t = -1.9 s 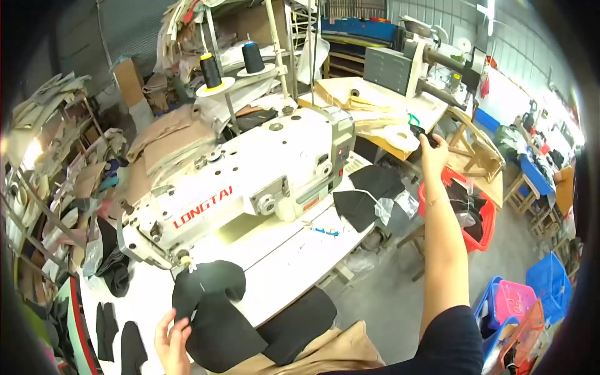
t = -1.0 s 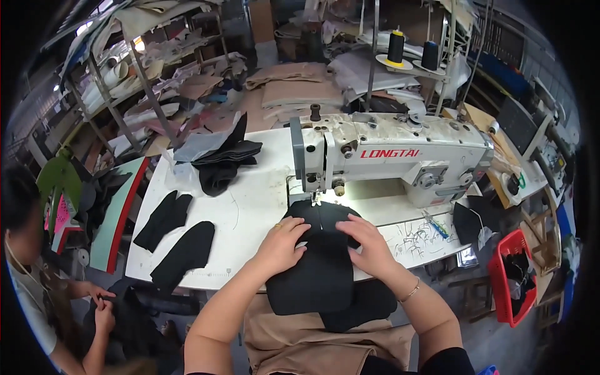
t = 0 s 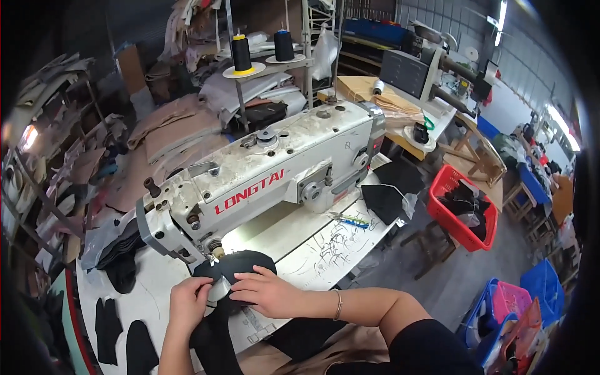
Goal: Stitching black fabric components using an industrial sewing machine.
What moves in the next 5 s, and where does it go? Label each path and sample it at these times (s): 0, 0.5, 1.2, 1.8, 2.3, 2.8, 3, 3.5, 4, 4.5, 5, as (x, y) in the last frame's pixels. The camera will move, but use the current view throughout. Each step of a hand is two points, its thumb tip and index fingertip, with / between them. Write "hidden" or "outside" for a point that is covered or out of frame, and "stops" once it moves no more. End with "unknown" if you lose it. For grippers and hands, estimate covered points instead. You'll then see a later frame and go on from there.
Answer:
black fabric workpiece: (225, 298) (229, 305) (237, 311) (227, 313) (230, 310) (232, 308) (234, 310) (233, 312) (231, 314) (231, 309) (229, 307)
left hand: (208, 287)/(209, 281) (209, 292)/(209, 285) (218, 289)/(219, 285) (209, 283)/(209, 278) (211, 288)/(212, 284) (202, 280)/(202, 273) (204, 282)/(202, 276) (215, 286)/(217, 279) (224, 295)/(226, 289) stops
right hand: (249, 307)/(234, 296) (257, 320)/(237, 310) (268, 308)/(247, 307) (265, 306)/(242, 302) (288, 336)/(288, 324) (273, 340)/(276, 341) (276, 344)/(279, 341) (266, 299)/(246, 294) (267, 313)/(250, 306) (263, 311)/(244, 303) (263, 307)/(241, 300)

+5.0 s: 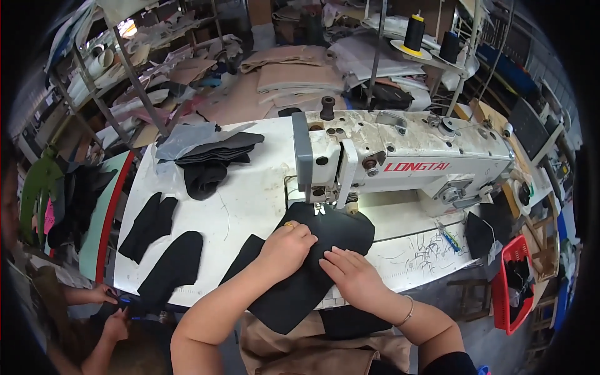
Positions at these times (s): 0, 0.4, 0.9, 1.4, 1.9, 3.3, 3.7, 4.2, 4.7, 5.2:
black fabric workpiece: (309, 262) (310, 257) (305, 253) (298, 248) (293, 238) stops
stack of black fabric panels: (352, 322) (352, 322) (352, 322) (352, 322) (356, 314) (557, 227) (482, 234) (469, 227) (477, 223) (520, 198)
tied bundle of black fabric pieces: (487, 232) (487, 232) (487, 232) (487, 232) (487, 232) (487, 232) (487, 232) (487, 232) (487, 232) (475, 216)
left hand: (308, 247)/(313, 241) (309, 244)/(311, 239) (307, 234)/(314, 227) (305, 226)/(311, 219) (317, 260)/(327, 251) (349, 320)/(355, 320) (342, 320)/(349, 321) (342, 325)/(348, 322) (433, 292)/(437, 275) (470, 214)/(447, 203)
right hand: (339, 278)/(325, 261) (337, 269)/(324, 255) (335, 255)/(322, 243) (330, 243)/(322, 230) (360, 335)/(362, 312) (550, 263)/(559, 255) (495, 268)/(505, 225) (484, 209)/(491, 197) (473, 265)/(481, 235) (523, 223)/(525, 216)

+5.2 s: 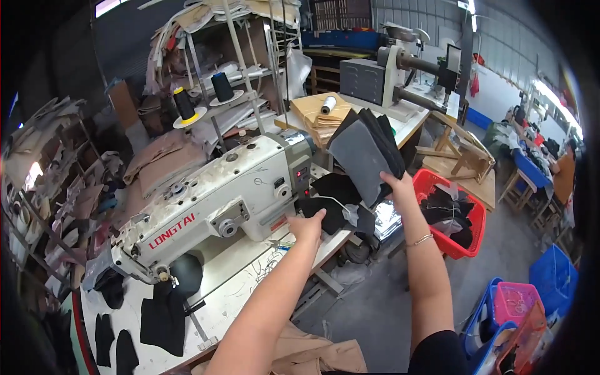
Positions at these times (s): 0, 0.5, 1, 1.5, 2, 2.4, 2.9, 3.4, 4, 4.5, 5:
stack of black fabric panels: (366, 155) (367, 161) (335, 205) (332, 215) stops
tied bundle of black fabric pieces: (330, 204) (331, 200) (258, 314) (313, 247) (361, 120) (350, 113) (347, 117) stops
left hand: (322, 207)/(301, 212) (333, 207)/(329, 207) (249, 355)/(248, 340) (313, 305)/(293, 275) (250, 368)/(244, 353) (217, 360)/(211, 344) (180, 307)/(173, 291) (183, 304)/(182, 288) (182, 300)/(179, 287) stops
right hand: (382, 174)/(384, 165) (378, 184)/(381, 176) (359, 243)/(341, 218) (324, 236)/(326, 214) (368, 111)/(391, 114) (370, 118)/(372, 114) (207, 299)/(187, 289) (206, 306)/(192, 301) stops

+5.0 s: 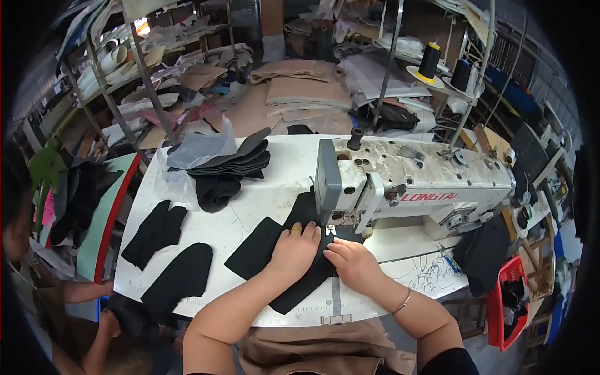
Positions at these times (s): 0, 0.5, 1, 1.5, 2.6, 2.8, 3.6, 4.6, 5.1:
black fabric workpiece: (302, 256) (301, 257) (338, 267) (357, 261) (356, 263) (357, 264) (352, 243) (333, 241) (347, 257)
gray reinforcement tape strip: (337, 298) (337, 298) (337, 298) (337, 298) (335, 307) (335, 312) (342, 308) stops
left hand: (309, 243)/(314, 228) (298, 247)/(310, 233) (309, 288)/(322, 263) (300, 278)/(322, 264) (312, 237)/(314, 227) (313, 241)/(317, 231) (297, 249)/(298, 239) (332, 256)/(330, 244) (333, 311)/(330, 266)
right hand: (338, 263)/(329, 253) (342, 262)/(334, 254) (378, 291)/(376, 269) (396, 308)/(387, 298) (324, 320)/(320, 320) (320, 333)/(314, 333) (375, 251)/(373, 237) (360, 249)/(354, 243) (348, 301)/(339, 287)

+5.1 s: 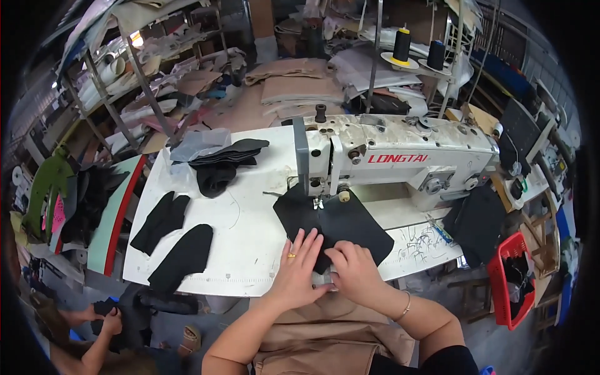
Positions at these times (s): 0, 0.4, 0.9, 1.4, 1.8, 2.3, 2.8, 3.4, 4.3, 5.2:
black fabric workpiece: (333, 225) (338, 218) (339, 222) (335, 226) (335, 223) (336, 217) (336, 218) (336, 219) (333, 212) (334, 209)
left hand: (327, 282)/(319, 236) (290, 232)/(294, 222) (306, 253)/(312, 232) (310, 266)/(327, 250) (310, 261)/(327, 247) (316, 253)/(328, 237) (308, 247)/(311, 241) (315, 255)/(314, 253) (302, 242)/(315, 235) (308, 241)/(318, 239)
right hand: (340, 271)/(329, 256) (348, 255)/(346, 235) (348, 268)/(345, 260) (342, 271)/(339, 264) (343, 263)/(340, 257) (343, 261)/(337, 252) (340, 257)/(337, 247) (336, 257)/(332, 250) (341, 243)/(335, 235) (337, 245)/(332, 238)

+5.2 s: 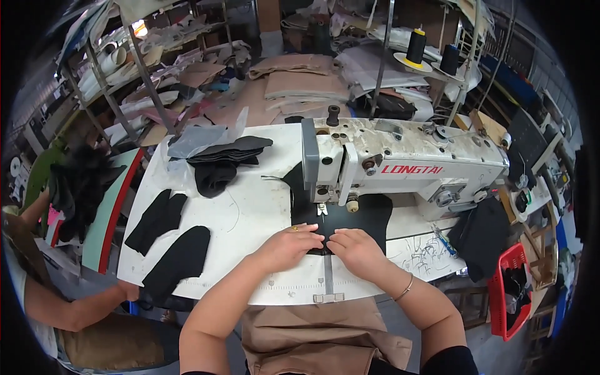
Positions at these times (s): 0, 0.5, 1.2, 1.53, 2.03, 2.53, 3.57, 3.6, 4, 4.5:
black fabric workpiece: (337, 216) (336, 209) (332, 210) (333, 210) (334, 209) (334, 207) (330, 204) (329, 204) (316, 188) (301, 172)
left hand: (309, 247)/(319, 246) (303, 238)/(317, 236) (311, 233)/(318, 225) (311, 233)/(318, 223) (312, 233)/(317, 231) (316, 234)/(319, 230) (311, 225)/(318, 223) (311, 225)/(318, 223) (312, 221)/(318, 220) (308, 220)/(316, 217)
right hand: (340, 252)/(334, 246) (337, 243)/(333, 237) (341, 235)/(332, 226) (339, 234)/(332, 223) (340, 235)/(332, 225) (340, 235)/(333, 226) (342, 230)/(334, 219) (342, 229)/(335, 219) (352, 228)/(344, 216) (443, 222)/(456, 213)

